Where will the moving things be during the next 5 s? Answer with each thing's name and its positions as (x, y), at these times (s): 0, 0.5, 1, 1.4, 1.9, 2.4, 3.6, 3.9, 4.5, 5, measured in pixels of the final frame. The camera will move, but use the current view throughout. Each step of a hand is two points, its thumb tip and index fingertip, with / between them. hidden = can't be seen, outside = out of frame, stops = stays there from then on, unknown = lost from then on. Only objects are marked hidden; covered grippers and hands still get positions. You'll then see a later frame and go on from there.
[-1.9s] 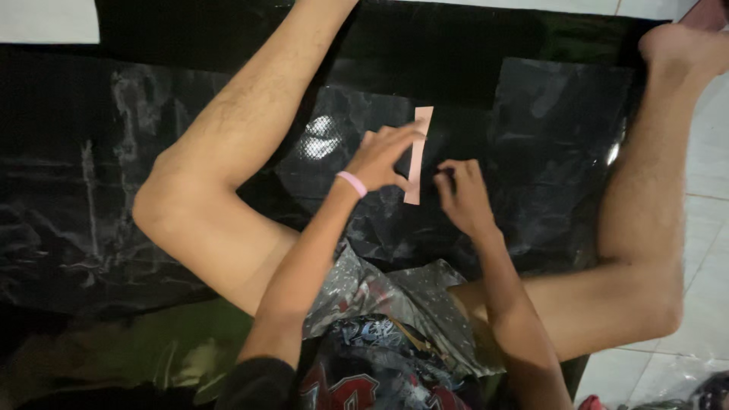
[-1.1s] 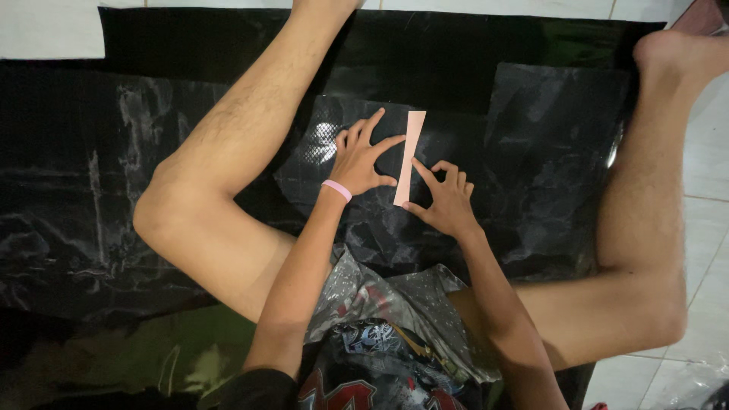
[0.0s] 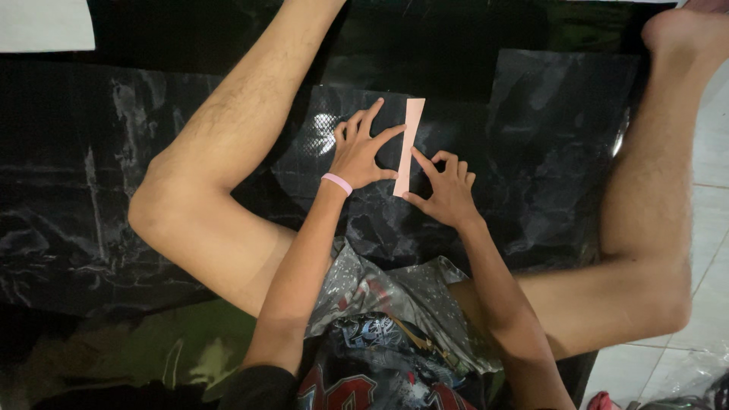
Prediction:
left hand: (397, 183)/(404, 131) (395, 184)/(403, 132) (409, 153)/(412, 126) (405, 189)/(420, 160) (391, 196)/(414, 162) (389, 176)/(419, 135) (389, 179)/(404, 126) (389, 179)/(406, 134) (392, 191)/(407, 142) (393, 191)/(408, 144)
right hand: (405, 200)/(415, 154) (404, 201)/(413, 155) (425, 156)/(446, 130) (388, 187)/(377, 187) (392, 184)/(380, 185) (419, 97)/(402, 94) (416, 219)/(401, 210) (415, 221)/(402, 212) (419, 215)/(411, 211) (436, 210)/(428, 205)

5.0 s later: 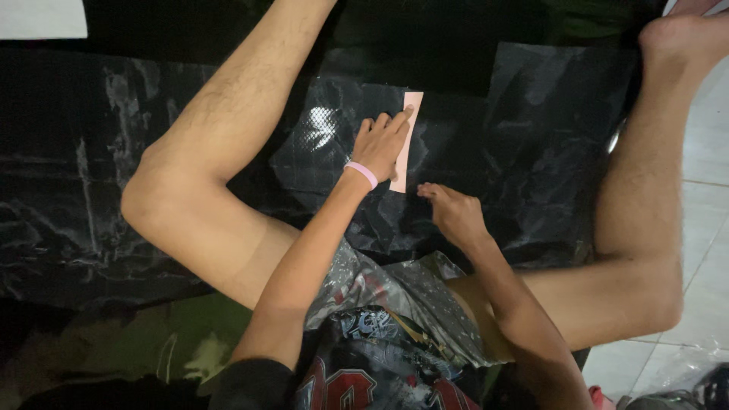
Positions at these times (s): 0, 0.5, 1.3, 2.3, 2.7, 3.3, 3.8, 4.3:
pink paper strip template: (406, 142) (446, 150) (453, 148) (451, 147) (452, 146) (433, 148) (428, 147) (435, 145)
left hand: (388, 176)/(405, 127) (427, 190)/(450, 142) (439, 186)/(451, 132) (439, 186)/(449, 133) (441, 189)/(451, 131) (436, 200)/(462, 161) (422, 192)/(451, 160) (424, 176)/(449, 139)
right hand: (432, 196)/(424, 190) (450, 183)/(458, 156) (448, 200)/(459, 152) (446, 198)/(458, 152) (446, 200)/(458, 153) (432, 180)/(415, 178) (427, 181)/(418, 185) (469, 92)/(451, 92)

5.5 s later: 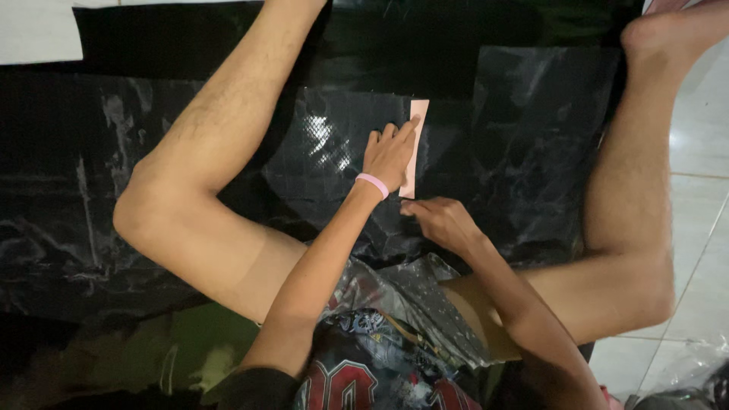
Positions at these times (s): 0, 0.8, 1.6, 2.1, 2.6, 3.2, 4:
pink paper strip template: (413, 149) (414, 147) (458, 142) (459, 142) (463, 141) (464, 140) (447, 148)
left hand: (398, 178)/(411, 133) (401, 182)/(413, 136) (440, 168)/(445, 119) (447, 176)/(459, 126) (450, 176)/(461, 125) (453, 180)/(463, 127) (453, 160)/(473, 147)
right hand: (423, 211)/(409, 208) (443, 119)/(429, 115) (457, 189)/(467, 135) (460, 189)/(467, 138) (464, 185)/(471, 137) (465, 184)/(471, 138) (452, 171)/(445, 167)

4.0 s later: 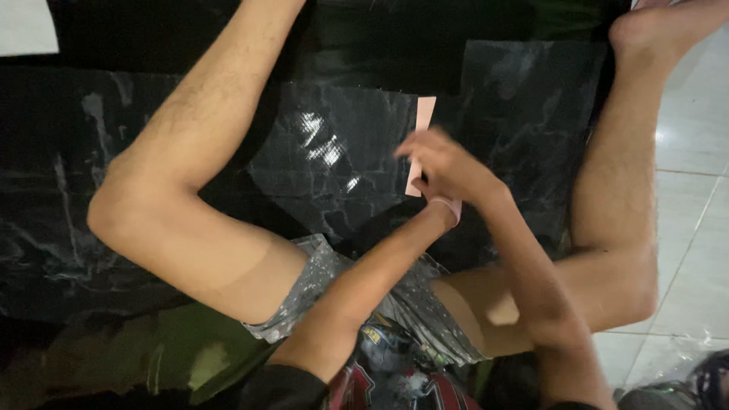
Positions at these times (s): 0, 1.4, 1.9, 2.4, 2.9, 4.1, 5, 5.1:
pink paper strip template: (419, 146) (417, 139) (423, 134) (428, 135) (428, 137) (452, 138) stops
left hand: (425, 159)/(445, 144) (432, 154)/(435, 131) (440, 146)/(437, 135) (414, 168)/(424, 123) (411, 161)/(425, 125) (439, 169)/(446, 122) (443, 176)/(454, 122) (443, 175)/(454, 122)
right hand: (423, 169)/(416, 166) (446, 89)/(430, 85) (466, 95)/(451, 86) (438, 200)/(424, 189) (450, 201)/(434, 192) (451, 187)/(461, 132) stops

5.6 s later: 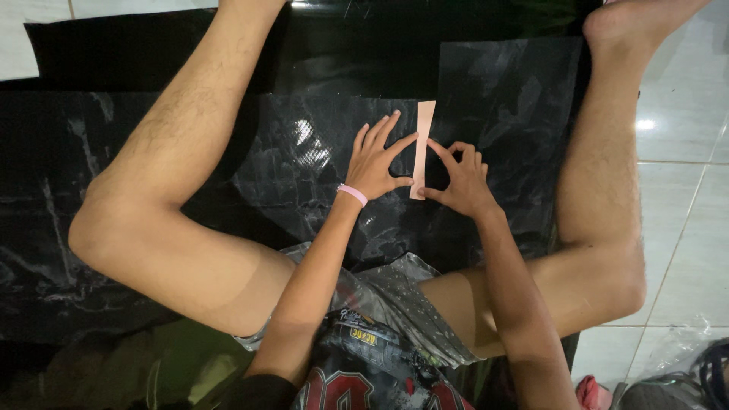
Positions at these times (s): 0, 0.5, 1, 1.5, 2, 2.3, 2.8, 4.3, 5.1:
pink paper strip template: (421, 150) (421, 149) (420, 150) (419, 150) (422, 144) (420, 149) (420, 151) (437, 154) (419, 153)
left hand: (413, 187)/(419, 134) (415, 173)/(431, 141) (413, 178)/(432, 151) (404, 173)/(429, 142) (439, 151)/(435, 140) (410, 167)/(416, 137) (404, 179)/(414, 141) (423, 175)/(421, 135) (410, 187)/(414, 138)
right hand: (423, 199)/(429, 144) (500, 108)/(495, 107) (424, 193)/(409, 193) (447, 116)/(426, 112) (462, 109)/(444, 103) (454, 117)/(441, 109) (433, 214)/(417, 207) (435, 202)/(440, 151) (418, 201)/(427, 151)

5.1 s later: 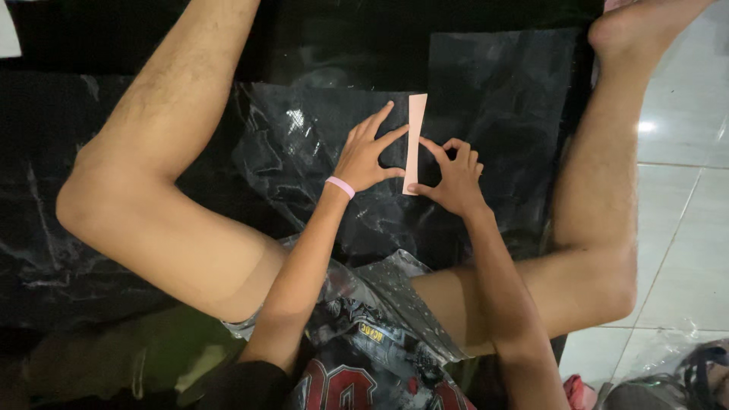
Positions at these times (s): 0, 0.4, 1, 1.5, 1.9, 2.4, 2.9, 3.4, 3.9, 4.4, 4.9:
left hand: (403, 178)/(408, 128) (402, 181)/(410, 128) (400, 181)/(407, 128) (400, 181)/(407, 128) (400, 181)/(407, 128) (400, 180)/(407, 127) (402, 186)/(407, 127) (403, 182)/(408, 126) (428, 144)/(420, 129) (422, 145)/(419, 135) (395, 169)/(410, 127)
right hand: (411, 193)/(423, 142) (408, 195)/(422, 144) (408, 195)/(420, 145) (407, 194)/(418, 144) (407, 195)/(419, 144) (407, 194)/(419, 142) (407, 194)/(420, 143) (407, 194)/(420, 143) (453, 96)/(441, 89) (439, 103)/(425, 96) (442, 121)/(428, 116)

